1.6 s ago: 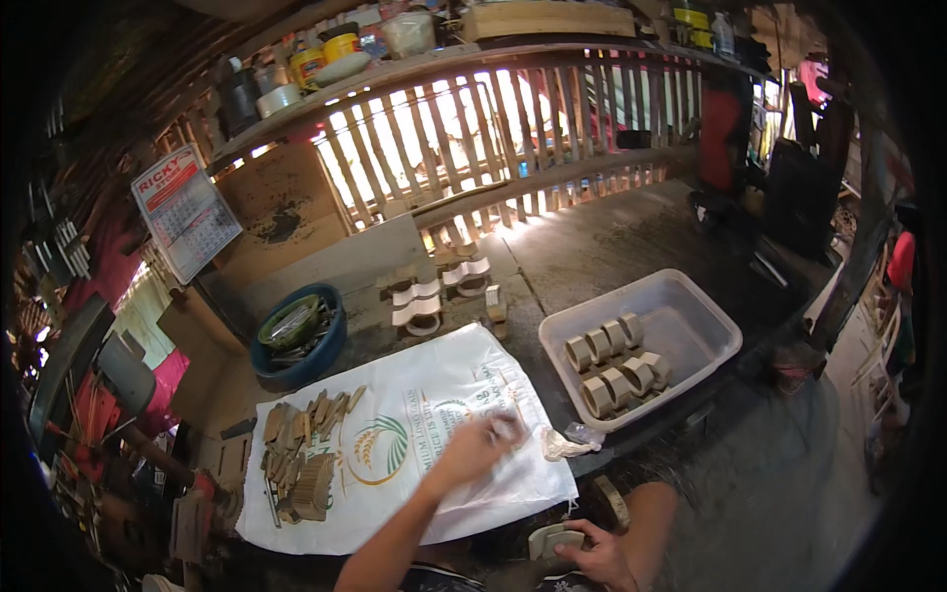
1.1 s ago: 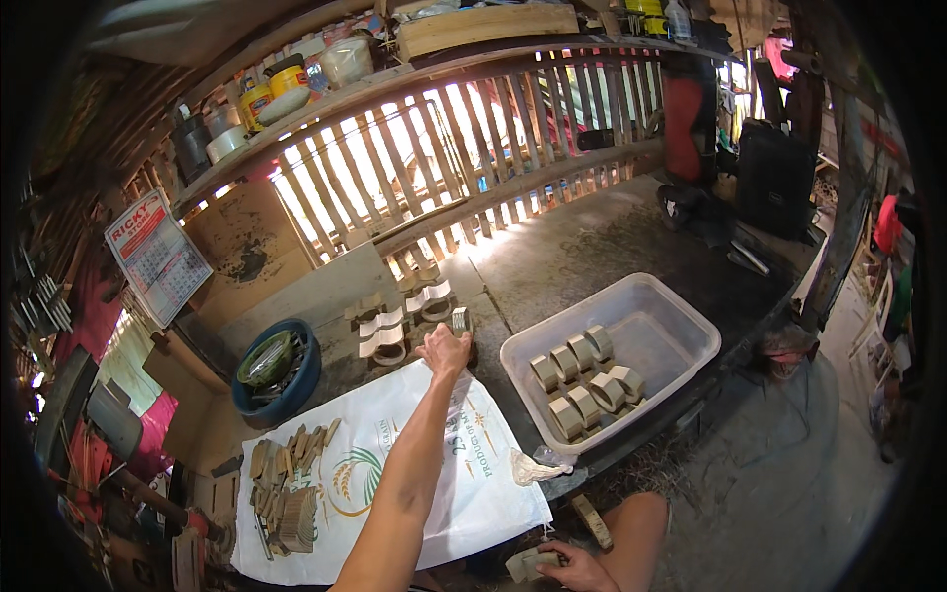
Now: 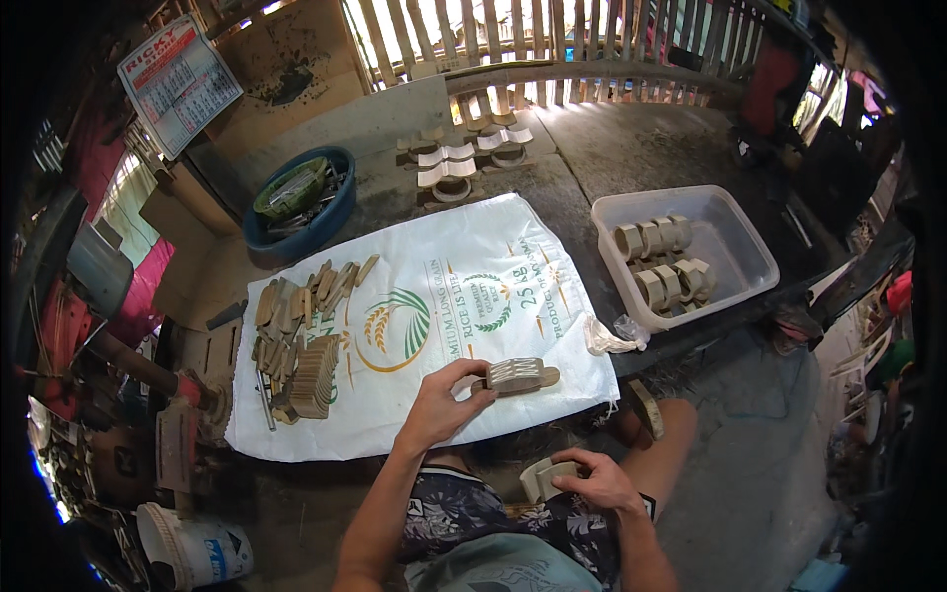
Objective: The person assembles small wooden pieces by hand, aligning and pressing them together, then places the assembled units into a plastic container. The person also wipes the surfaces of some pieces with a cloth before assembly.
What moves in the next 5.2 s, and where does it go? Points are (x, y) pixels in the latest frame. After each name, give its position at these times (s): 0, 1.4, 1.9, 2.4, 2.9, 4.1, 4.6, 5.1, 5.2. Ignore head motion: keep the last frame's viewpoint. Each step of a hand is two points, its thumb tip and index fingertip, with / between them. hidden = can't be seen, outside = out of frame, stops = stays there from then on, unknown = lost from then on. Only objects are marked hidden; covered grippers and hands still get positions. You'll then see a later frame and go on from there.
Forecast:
curved wooden piece: (536, 481) (523, 476) (521, 478) (520, 483) (520, 474) (457, 382) (483, 386) (497, 383) (498, 383)
curved wooden piece: (558, 478) (544, 475) (539, 474) (540, 480) (543, 474) (587, 367) (556, 366) (551, 372) (551, 372)
left hand: (492, 397)/(487, 368) (499, 401)/(490, 364) (492, 404)/(484, 362) (467, 414)/(456, 380) (474, 450)/(482, 436) (461, 374)/(463, 371) (488, 374)/(490, 371) (503, 374)/(504, 372) (505, 373)/(505, 373)
right hand: (555, 480)/(552, 463) (541, 477)/(542, 460) (540, 476)/(541, 460) (537, 481)/(539, 465) (536, 475)/(537, 454) (583, 361)/(586, 348) (551, 366)/(555, 346) (544, 373)/(548, 353) (544, 374)/(548, 354)

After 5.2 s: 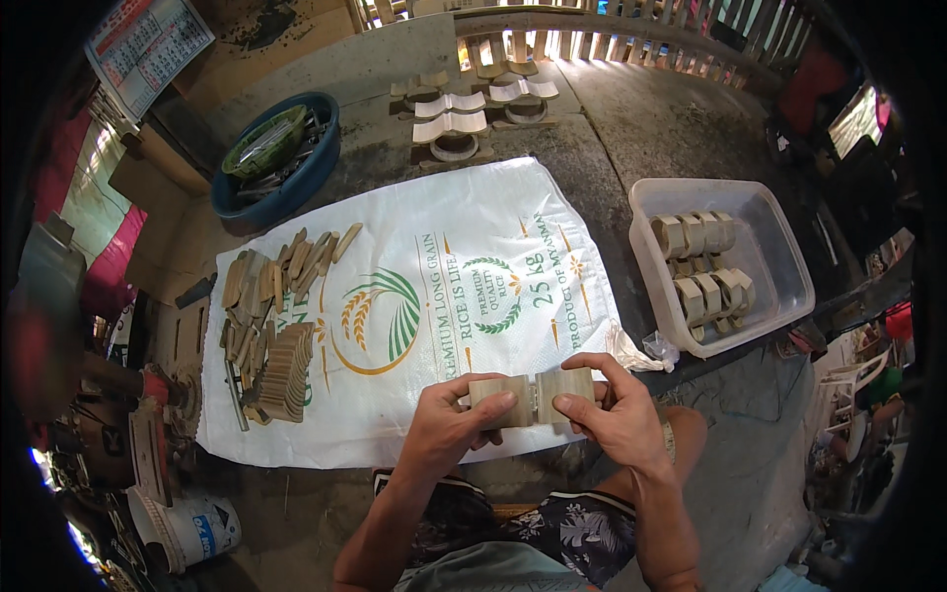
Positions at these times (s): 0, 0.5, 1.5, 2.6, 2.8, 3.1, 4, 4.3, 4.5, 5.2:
right hand: (558, 401)/(563, 371) (552, 401)/(562, 373) (550, 394)/(554, 388) (549, 395)/(554, 386) stops

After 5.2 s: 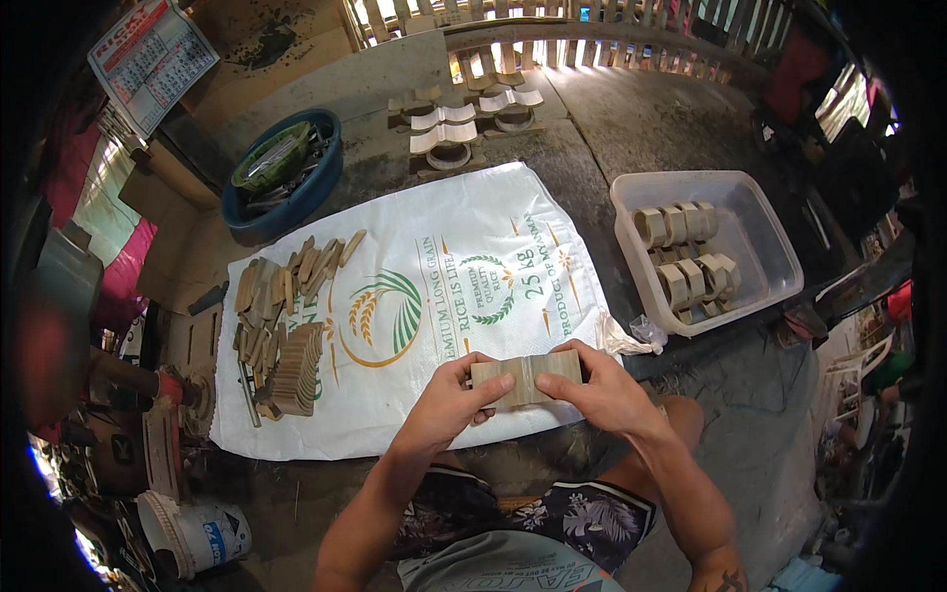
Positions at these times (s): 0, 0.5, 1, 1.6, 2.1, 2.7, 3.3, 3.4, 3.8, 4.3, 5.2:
wooden ring on a flat base strip: hidden hidden hidden hidden (523, 399) (510, 352) (468, 315) (462, 317) (521, 373) hidden hidden
curved wooden piece: (499, 382) (499, 382) (499, 381) (499, 381) (499, 375) (462, 320) (465, 368) (458, 369) (462, 331) (496, 377) (500, 390)
curved wooden piece: (553, 376) (553, 377) (554, 376) (554, 375) (553, 368) (522, 293) (460, 307) (452, 309) (531, 325) (551, 370) (554, 382)
left hand: (510, 378)/(503, 379) (510, 378)/(503, 380) (511, 377)/(506, 379) (511, 376)/(507, 379) (476, 388)/(474, 360) (473, 365)/(489, 351) (437, 351)/(485, 336) (433, 351)/(482, 336) (484, 383)/(484, 352) (495, 400)/(494, 370) (499, 383)/(505, 372)
right hand: (539, 378)/(545, 364) (539, 377)/(546, 366) (539, 377)/(545, 364) (538, 377)/(545, 364) (594, 367)/(587, 352) (544, 472)/(555, 457) (531, 470)/(543, 452) (530, 470)/(542, 453) (531, 473)/(544, 455) (542, 478)/(549, 465) (541, 381)/(548, 370)

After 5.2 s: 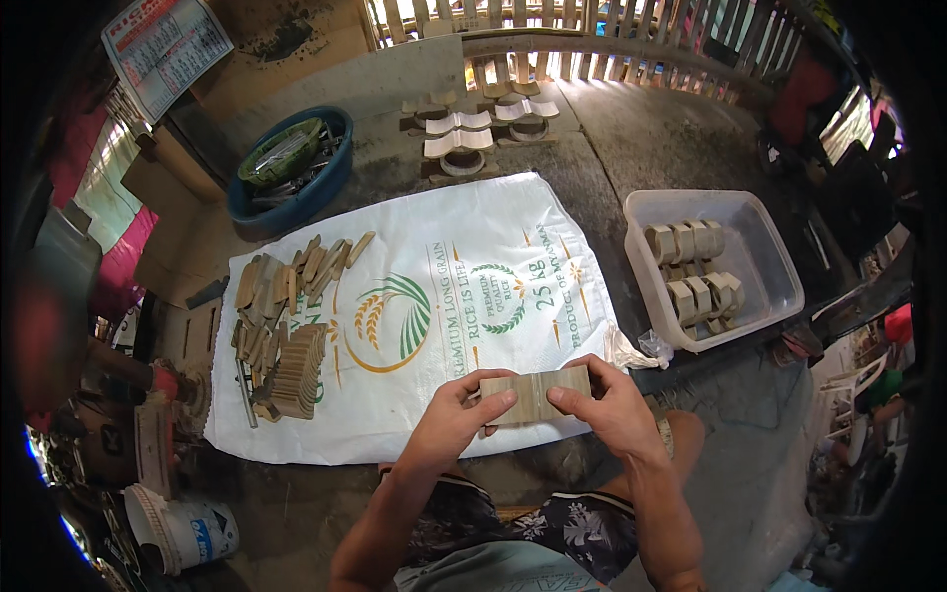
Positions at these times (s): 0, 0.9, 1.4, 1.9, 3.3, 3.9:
wooden ring on a flat base strip: hidden hidden hidden hidden (529, 406) (539, 385)
curved wooden piece: (507, 400) (507, 401) (506, 400) (507, 401) (505, 383) (502, 340)
curved wooden piece: (562, 394) (563, 394) (564, 395) (563, 394) (559, 377) (569, 333)
left hand: (509, 393)/(513, 382) (518, 395)/(515, 392) (519, 394)/(515, 391) (519, 394)/(515, 390) (495, 410)/(488, 374) (499, 387)/(520, 372)
right hand: (551, 392)/(557, 381) (550, 391)/(556, 383) (549, 391)/(555, 383) (550, 392)/(555, 382) (614, 391)/(602, 380) (531, 486)/(542, 470)

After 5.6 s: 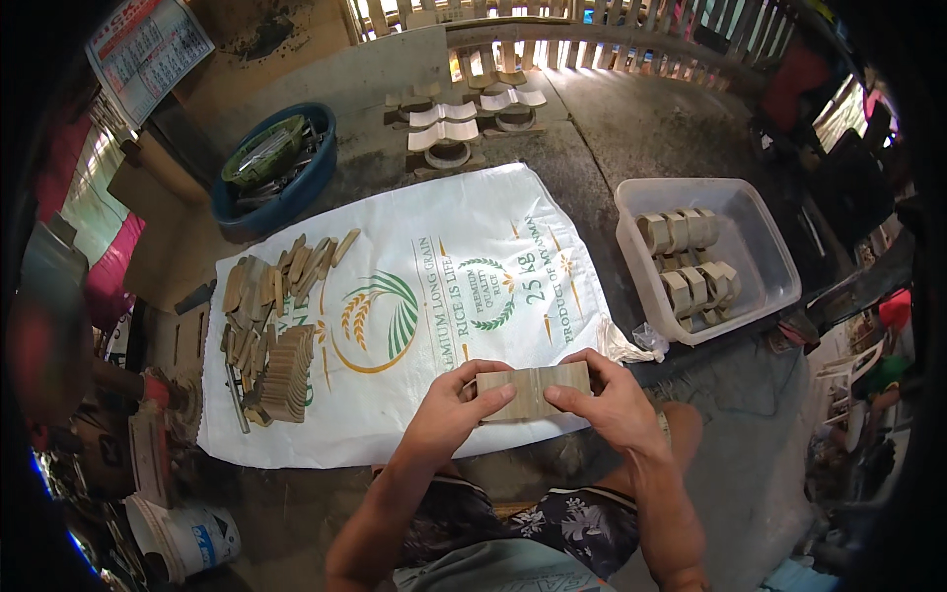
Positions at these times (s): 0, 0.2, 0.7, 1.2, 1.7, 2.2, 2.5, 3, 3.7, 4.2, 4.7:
left hand: (506, 387)/(508, 374) (517, 391)/(510, 378) (517, 390)/(509, 381) (517, 389)/(509, 383) (518, 388)/(511, 380) (517, 390)/(511, 376) (518, 390)/(511, 376) (474, 367)/(490, 358) (513, 384)/(511, 374) stops
right hand: (548, 390)/(556, 379) (548, 390)/(557, 380) (547, 389)/(555, 380) (547, 389)/(555, 380) (547, 390)/(554, 379) (547, 390)/(553, 375) (546, 389)/(553, 374) (564, 378)/(564, 358) (553, 387)/(553, 367) stops

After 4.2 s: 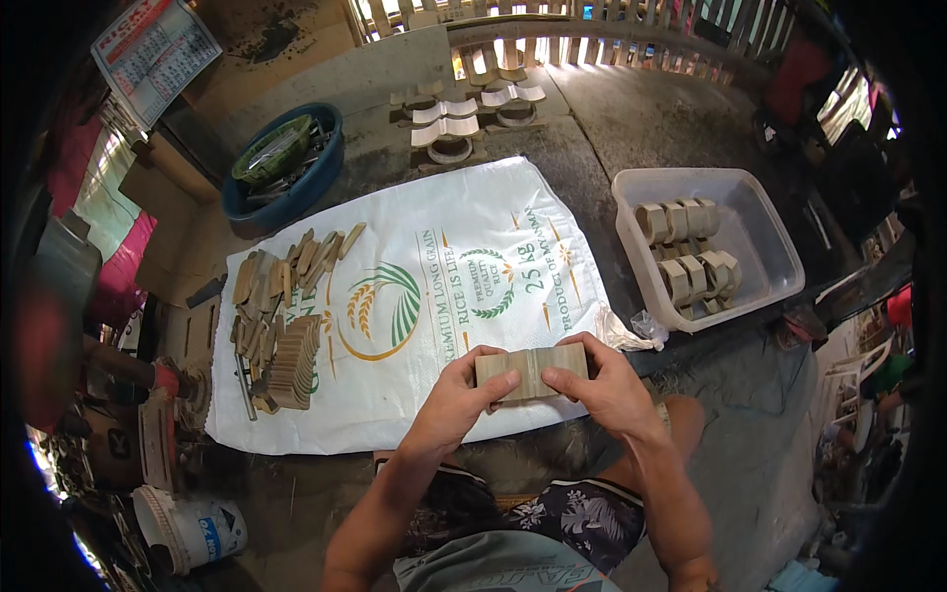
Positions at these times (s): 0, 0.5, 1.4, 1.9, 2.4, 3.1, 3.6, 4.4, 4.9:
wooden ring on a flat base strip: hidden hidden hidden hidden hidden hidden hidden (525, 394) (520, 294)
curved wooden piece: (503, 376) (503, 379) (504, 379) (504, 379) (503, 379) (503, 380) (503, 380) (502, 370) (477, 273)
curved wooden piece: (559, 369) (560, 371) (560, 373) (561, 373) (560, 373) (560, 372) (560, 373) (557, 363) (531, 260)
right hand: (547, 372)/(551, 357) (545, 374)/(553, 360) (546, 375)/(551, 362) (546, 375)/(551, 362) (545, 374)/(551, 361) (545, 374)/(552, 362) (546, 373)/(552, 360) (616, 351)/(591, 352) (553, 465)/(555, 455)

